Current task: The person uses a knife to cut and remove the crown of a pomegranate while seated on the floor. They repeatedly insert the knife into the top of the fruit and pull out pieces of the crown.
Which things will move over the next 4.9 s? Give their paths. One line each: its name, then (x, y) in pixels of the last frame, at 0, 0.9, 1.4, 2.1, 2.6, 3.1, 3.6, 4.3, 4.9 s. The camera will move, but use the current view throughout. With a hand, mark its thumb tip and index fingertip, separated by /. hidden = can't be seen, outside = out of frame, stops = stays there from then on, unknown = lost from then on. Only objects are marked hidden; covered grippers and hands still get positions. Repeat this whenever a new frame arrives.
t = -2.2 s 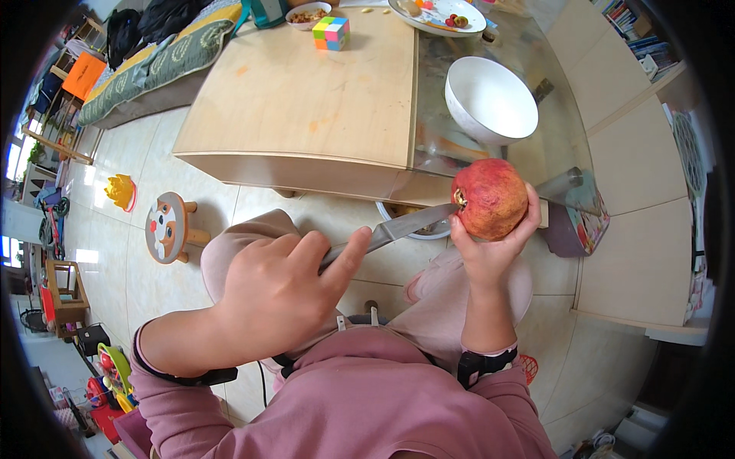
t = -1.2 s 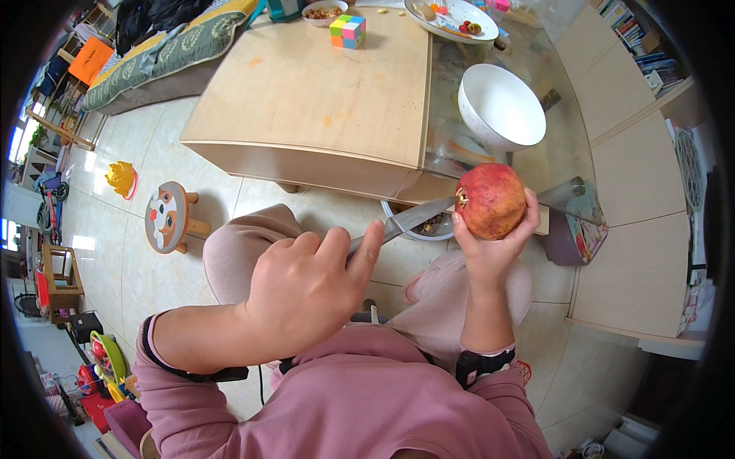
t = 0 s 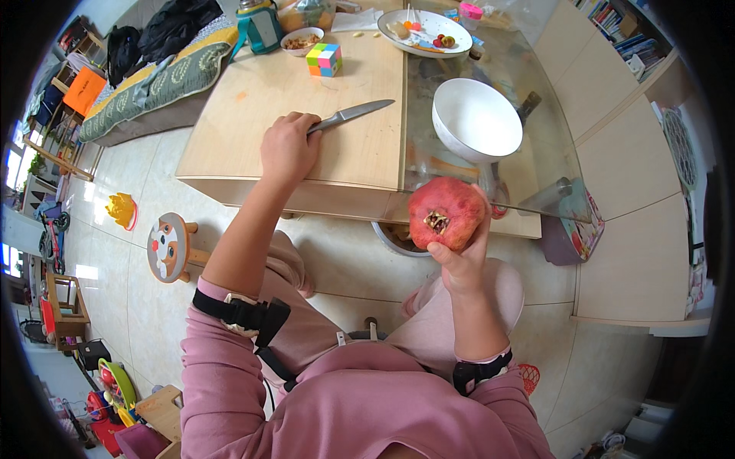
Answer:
red pomegranate: (446, 215) (414, 203) (430, 221) (454, 220) (457, 219) (459, 218) (461, 220) (457, 224) (443, 231)
steel knife: (339, 117) (372, 168) (358, 178) (363, 253) (369, 250) (380, 251) (385, 254) (373, 238) (335, 209)
left hand: (317, 133)/(316, 122) (388, 228)/(386, 187) (349, 226)/(352, 191) (323, 288)/(349, 260) (333, 286)/(356, 257) (346, 287)/(368, 260) (352, 291)/(375, 265) (343, 271)/(360, 248) (319, 250)/(317, 216)
right hand: (429, 246)/(472, 184) (462, 216)/(449, 181) (465, 229)/(433, 187) (476, 242)/(473, 182) (478, 242)/(480, 181) (474, 243)/(483, 181) (483, 240)/(484, 186) (500, 236)/(466, 187) (495, 216)/(437, 189)

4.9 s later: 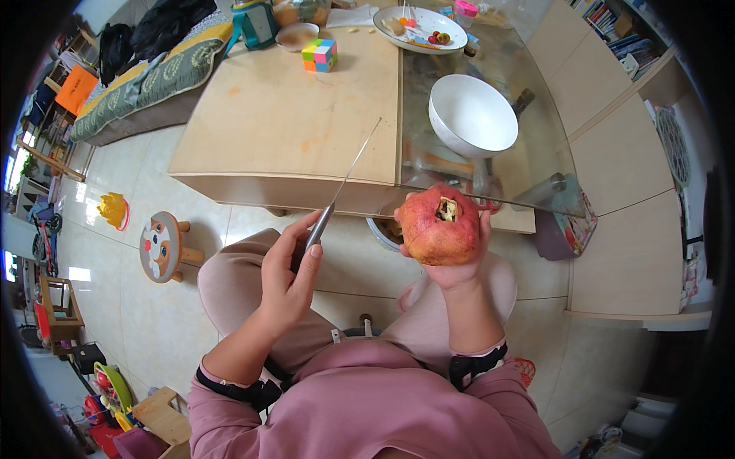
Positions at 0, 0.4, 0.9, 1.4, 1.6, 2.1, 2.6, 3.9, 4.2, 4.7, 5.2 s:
red pomegranate: (440, 226) (438, 228) (433, 229) (435, 228) (436, 227) (440, 224) (445, 221) (448, 228) (449, 229) (427, 239) (416, 244)
steel knife: (332, 204) (329, 234) (335, 242) (345, 248) (352, 251) (361, 253) (338, 238) (371, 256) (375, 259) (357, 202) (425, 195)
left hand: (316, 246)/(314, 212) (292, 256)/(311, 237) (287, 280)/(313, 245) (294, 284)/(324, 251) (304, 287)/(332, 256) (324, 287)/(344, 261) (308, 277)/(319, 249) (330, 292)/(354, 264) (333, 294)/(356, 267) (346, 253)/(342, 225) (395, 236)/(381, 228)
right hand: (491, 211)/(433, 185) (478, 202)/(425, 187) (474, 202)/(422, 190) (479, 205)/(427, 190) (478, 205)/(424, 189) (480, 203)/(428, 186) (483, 202)/(436, 182) (493, 212)/(441, 192) (494, 212)/(439, 192) (469, 218)/(423, 204) (449, 224)/(415, 207)

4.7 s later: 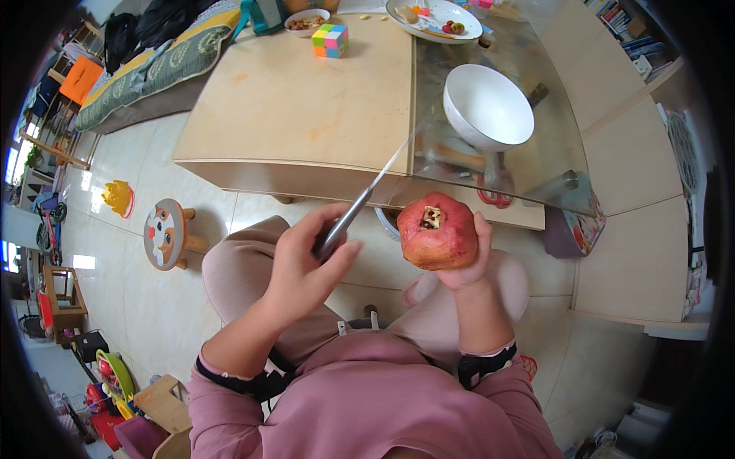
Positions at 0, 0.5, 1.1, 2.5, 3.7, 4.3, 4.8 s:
red pomegranate: (438, 232) (427, 236) (431, 236) (476, 256) (451, 247) (439, 248) (411, 249)
steel knife: (367, 192) (438, 187) (447, 182) (388, 227) (339, 233) (414, 210) (384, 209)
left hand: (355, 245)/(351, 216) (406, 229)/(392, 220) (411, 216)/(401, 209) (370, 234)/(378, 222) (320, 254)/(317, 235) (416, 283)/(412, 210) (403, 293)/(392, 209)
right hand: (482, 212)/(435, 196) (461, 218)/(427, 199) (466, 216)/(426, 200) (518, 237)/(466, 222) (486, 230)/(440, 209) (478, 212)/(410, 195) (442, 197)/(430, 182)

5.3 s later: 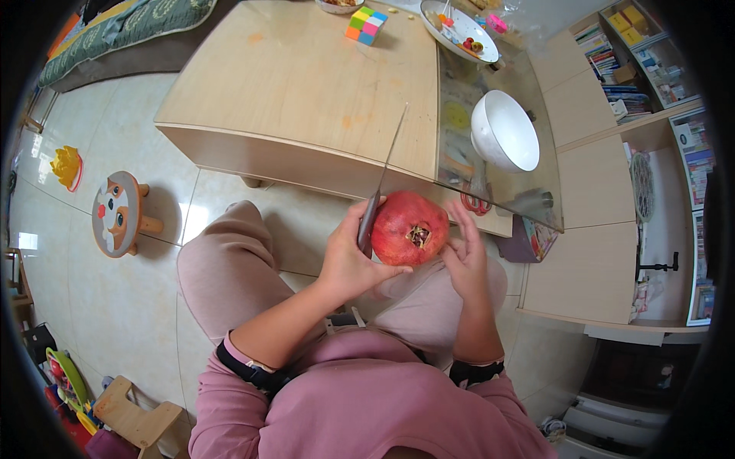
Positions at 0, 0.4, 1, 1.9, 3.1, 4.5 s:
red pomegranate: (409, 229) (407, 226) (409, 225) (461, 223) (466, 224) (484, 223)
steel knife: (376, 197) (373, 198) (373, 195) (358, 241) (357, 270) (349, 277)
left hand: (412, 271)/(376, 198) (410, 266)/(368, 198) (410, 269)/(371, 195) (338, 264)/(349, 236) (325, 295)/(348, 264) (322, 300)/(343, 269)
right hand: (438, 245)/(465, 194) (424, 248)/(435, 191) (426, 244)/(437, 192) (444, 247)/(491, 199) (460, 245)/(496, 200) (459, 246)/(516, 211)

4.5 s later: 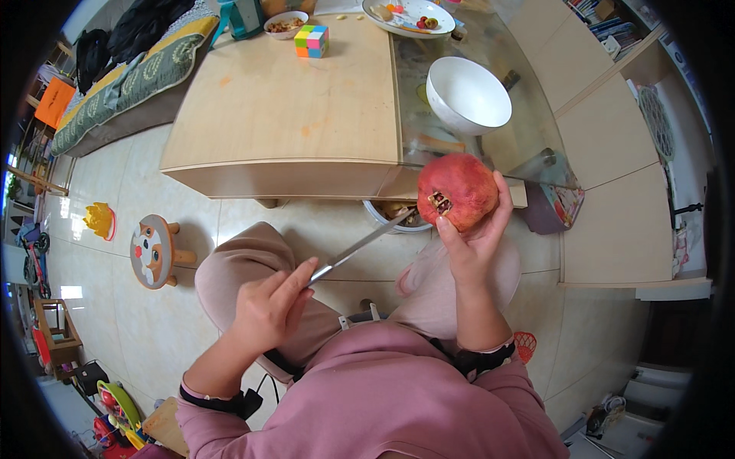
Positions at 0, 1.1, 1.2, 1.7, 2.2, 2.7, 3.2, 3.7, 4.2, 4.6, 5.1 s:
red pomegranate: (457, 193) (447, 196) (446, 196) (443, 195) (443, 195) (444, 198) (434, 197) (481, 205) (458, 204) stops
steel knife: (327, 267) (324, 249) (323, 248) (325, 242) (328, 235) (326, 239) (332, 243) (237, 195) (331, 251) (333, 254) (343, 252)
left hand: (309, 291)/(316, 259) (299, 274)/(310, 241) (299, 273)/(309, 240) (299, 270)/(309, 234) (291, 264)/(308, 229) (290, 266)/(310, 227) (291, 273)/(315, 233) (221, 231)/(230, 193) (287, 280)/(312, 240) (290, 283)/(315, 243) (306, 284)/(330, 240)
right hand: (433, 221)/(494, 173) (427, 221)/(479, 169) (428, 221)/(477, 168) (425, 218)/(470, 165) (423, 217)/(471, 164) (425, 219)/(471, 169) (423, 205)/(454, 163) (465, 211)/(507, 170) (447, 211)/(481, 168) (440, 212)/(478, 166) (445, 206)/(480, 166)

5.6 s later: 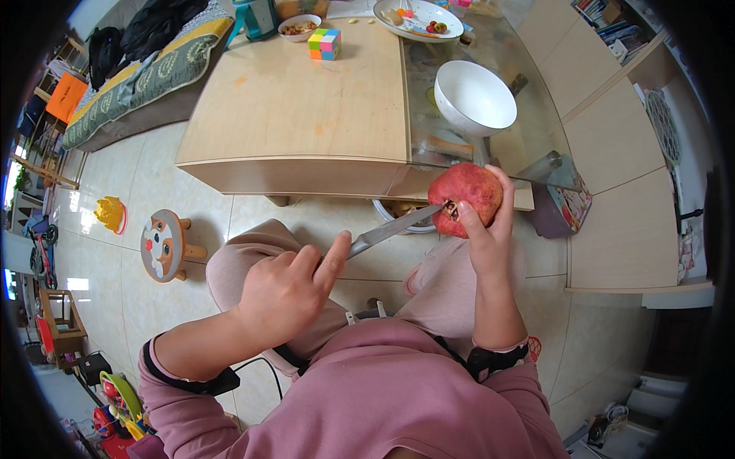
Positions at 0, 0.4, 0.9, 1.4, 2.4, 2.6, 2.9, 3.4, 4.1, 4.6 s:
red pomegranate: (465, 200) (468, 198) (472, 198) (470, 198) (467, 212) (465, 216) (464, 219) (462, 225) (472, 246) (473, 237)
steel knife: (359, 244) (354, 246) (352, 248) (352, 248) (328, 266) (334, 268) (337, 268) (342, 268) (336, 271) (341, 293)
left hand: (321, 274)/(346, 232) (320, 273)/(340, 231) (314, 274)/(336, 236) (317, 274)/(341, 235) (298, 286)/(315, 253) (301, 289)/(318, 257) (297, 291)/(320, 257) (307, 287)/(325, 257) (310, 288)/(321, 262) (316, 306)/(331, 280)
right hand: (456, 201)/(485, 166) (462, 203)/(489, 164) (464, 202)/(491, 163) (460, 203)/(491, 163) (486, 216)/(480, 166) (483, 217)/(478, 167) (483, 222)/(476, 171) (475, 229)/(473, 182) (505, 242)/(470, 201) (507, 227)/(466, 191)

